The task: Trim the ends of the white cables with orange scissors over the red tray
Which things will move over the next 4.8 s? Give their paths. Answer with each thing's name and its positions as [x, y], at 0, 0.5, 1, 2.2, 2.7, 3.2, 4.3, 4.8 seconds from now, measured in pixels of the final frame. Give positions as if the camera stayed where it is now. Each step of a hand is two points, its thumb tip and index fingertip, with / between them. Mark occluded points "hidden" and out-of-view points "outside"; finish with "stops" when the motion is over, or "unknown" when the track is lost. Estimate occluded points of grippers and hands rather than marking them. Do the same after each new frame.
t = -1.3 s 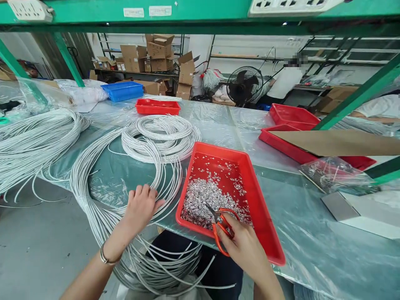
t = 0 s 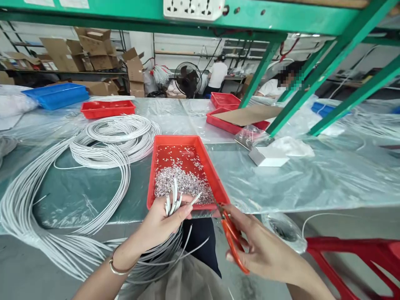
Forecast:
orange-handled scissors: [229, 231] [228, 234] [231, 236] [213, 195] [215, 199] [217, 204] [210, 207] [217, 187]
bunch of white cables: [174, 203] [176, 212] [176, 215] [174, 208] [171, 206] [173, 207] [178, 211] [165, 209]
left hand: [191, 206]/[192, 204] [192, 214]/[196, 210] [191, 218]/[196, 216] [192, 211]/[191, 211] [191, 208]/[185, 212] [192, 209]/[187, 212] [190, 223]/[187, 233] [184, 208]/[183, 213]
right hand: [224, 246]/[215, 213] [235, 251]/[220, 231] [233, 255]/[223, 238] [199, 198]/[195, 209] unknown

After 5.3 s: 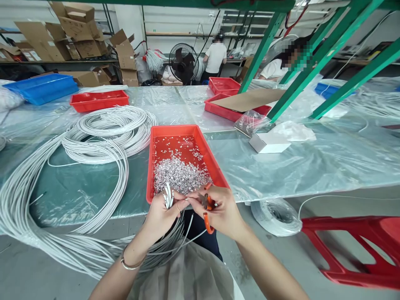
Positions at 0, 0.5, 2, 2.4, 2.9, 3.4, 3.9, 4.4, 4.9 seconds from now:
orange-handled scissors: [213, 187] [209, 196] [203, 222] [211, 218] [202, 207] [205, 200] [200, 167] [197, 228] [199, 228]
bunch of white cables: [169, 198] [172, 205] [159, 209] [158, 209] [163, 211] [167, 207] [163, 214] [155, 213] [153, 215]
left hand: [187, 200]/[186, 205] [189, 214]/[186, 226] [181, 213]/[176, 213] [175, 216]/[178, 223] [183, 213]/[181, 218] [184, 215]/[182, 226] [173, 218]/[173, 217] [172, 215]/[171, 215] [166, 226]/[168, 229]

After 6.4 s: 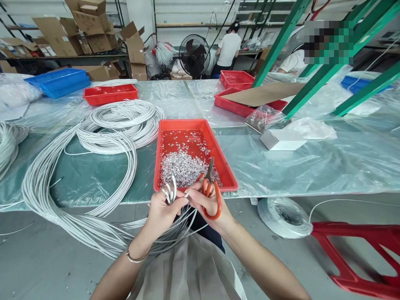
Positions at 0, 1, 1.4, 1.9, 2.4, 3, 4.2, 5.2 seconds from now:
orange-handled scissors: [209, 189] [203, 186] [200, 178] [203, 154] [208, 184] [217, 222] [208, 197] [210, 191]
bunch of white cables: [171, 194] [165, 192] [171, 189] [170, 192] [174, 196] [162, 202] [167, 201] [165, 202]
left hand: [188, 197]/[185, 202] [186, 193]/[183, 198] [184, 197]/[182, 209] [184, 193]/[188, 197] [184, 197]/[191, 200] [180, 200]/[182, 195] [185, 201]/[185, 206] [183, 197]/[183, 199]
right hand: [187, 193]/[187, 198] [180, 194]/[182, 193] [187, 184]/[182, 195] [197, 158]/[210, 164] [192, 182]/[183, 181] [214, 230]/[210, 214] [184, 198]/[192, 201] [192, 200]/[197, 202]

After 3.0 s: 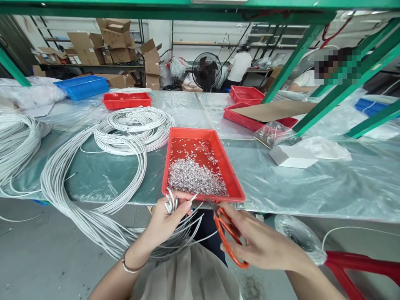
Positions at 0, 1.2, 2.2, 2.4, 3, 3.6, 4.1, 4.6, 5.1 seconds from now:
orange-handled scissors: [225, 228] [218, 202] [219, 197] [220, 172] [211, 227] [216, 217] [216, 226] [217, 225] [216, 215]
bunch of white cables: [171, 203] [176, 203] [174, 204] [178, 211] [165, 206] [171, 208] [172, 213] [170, 212] [173, 211]
left hand: [189, 202]/[191, 199] [195, 204]/[193, 209] [191, 201]/[191, 203] [189, 209]/[195, 211] [181, 207]/[179, 208] [183, 209]/[187, 217] [188, 211]/[193, 210] [190, 212]/[191, 214] [189, 210]/[192, 219]
right hand: [221, 236]/[217, 220] [194, 200]/[201, 206] [202, 203]/[206, 206] [214, 177]/[219, 182] [211, 237]/[205, 224] [214, 225]/[206, 207] [220, 240]/[210, 225] [220, 231]/[207, 216] [197, 220]/[200, 215]

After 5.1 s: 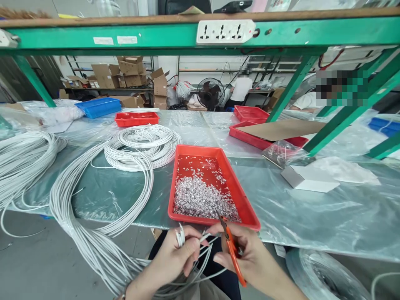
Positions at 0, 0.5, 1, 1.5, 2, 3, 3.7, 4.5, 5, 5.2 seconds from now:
orange-handled scissors: [231, 247] [224, 237] [217, 229] [219, 240] [229, 205] [227, 263] [232, 265] [226, 235] [231, 238] [235, 237]
bunch of white cables: [181, 238] [183, 239] [179, 236] [184, 236] [185, 238] [174, 245] [178, 253] [184, 249] [189, 242] [186, 241]
left hand: [200, 239]/[203, 249] [203, 236]/[202, 242] [197, 230]/[196, 236] [199, 234]/[197, 252] [195, 229]/[201, 236] [196, 242]/[198, 241] [199, 252]/[205, 256] [203, 247]/[208, 254] [209, 249]/[206, 260] [207, 243]/[204, 252]

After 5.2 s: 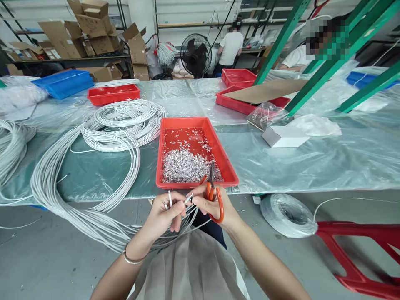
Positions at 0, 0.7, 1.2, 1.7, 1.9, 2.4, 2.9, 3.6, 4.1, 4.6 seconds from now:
orange-handled scissors: [212, 193] [208, 192] [208, 197] [211, 195] [212, 194] [215, 187] [206, 186] [218, 161] [214, 167] [210, 183]
bunch of white cables: [169, 203] [169, 200] [171, 195] [173, 196] [173, 198] [176, 205] [169, 197] [178, 201] [176, 209] [167, 201]
left hand: [187, 201]/[187, 210] [184, 197]/[184, 199] [187, 192]/[182, 194] [187, 197]/[188, 201] [186, 200]/[190, 205] [193, 205]/[196, 209] [186, 193]/[185, 196] [192, 200]/[194, 207] [183, 214]/[181, 214] [180, 205]/[180, 209]

